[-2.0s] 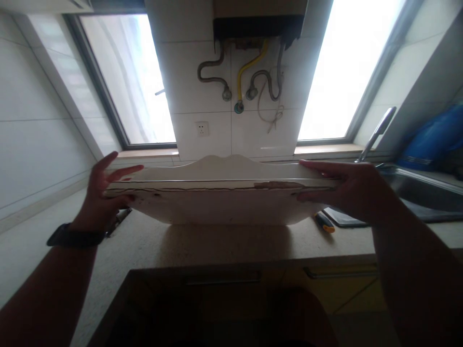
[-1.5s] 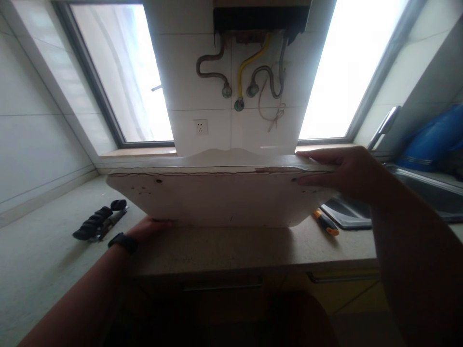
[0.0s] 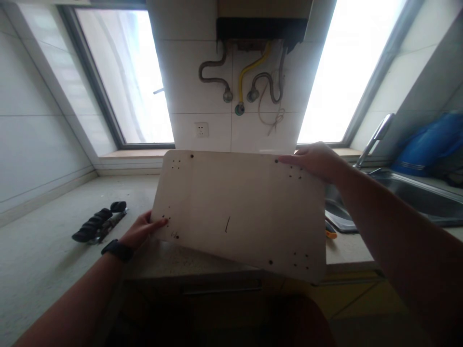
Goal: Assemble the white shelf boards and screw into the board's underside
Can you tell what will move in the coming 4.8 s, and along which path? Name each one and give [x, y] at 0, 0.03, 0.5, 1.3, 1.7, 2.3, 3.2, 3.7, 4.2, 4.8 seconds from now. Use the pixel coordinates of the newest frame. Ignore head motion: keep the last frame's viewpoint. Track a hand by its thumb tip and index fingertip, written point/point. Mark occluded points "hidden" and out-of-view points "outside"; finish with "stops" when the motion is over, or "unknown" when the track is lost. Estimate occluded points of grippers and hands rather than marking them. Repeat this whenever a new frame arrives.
white shelf board assembly: [237, 211] [237, 211] [234, 214] [237, 221] [237, 222] [233, 220] [230, 212] [221, 205] stops
left hand: [167, 221]/[169, 214] [167, 220]/[169, 213] [166, 212]/[168, 208] [167, 208]/[169, 211] [157, 200]/[159, 204] [200, 249]/[202, 223] [209, 240]/[211, 222] stops
right hand: [277, 159]/[296, 169] [277, 160]/[296, 170] [275, 172]/[284, 180] [274, 190]/[284, 196] [275, 191]/[284, 198] [277, 193]/[284, 199] [281, 266]/[286, 231] [277, 233]/[280, 211] [273, 237]/[281, 217] [274, 239]/[289, 218]

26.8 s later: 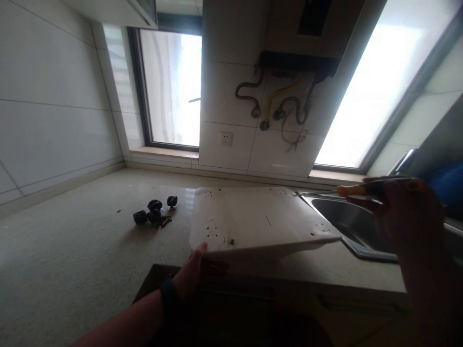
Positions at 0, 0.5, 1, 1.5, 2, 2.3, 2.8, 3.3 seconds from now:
orange and black screwdriver: [358, 192] [262, 204] [251, 207] [238, 204] [241, 204] [239, 203] [242, 204] [242, 205]
left hand: [209, 240]/[223, 249] [209, 240]/[223, 255] [208, 240]/[221, 258] [209, 240]/[222, 258] [209, 240]/[222, 260] [208, 240]/[221, 262] [208, 240]/[222, 260] [208, 240]/[220, 265]
right hand: [341, 213]/[336, 193] [273, 187]/[272, 172] [258, 192]/[255, 176] [240, 190]/[230, 169] [240, 183]/[235, 170] [241, 181]/[234, 166] [241, 182]/[241, 175] [239, 184]/[239, 174]

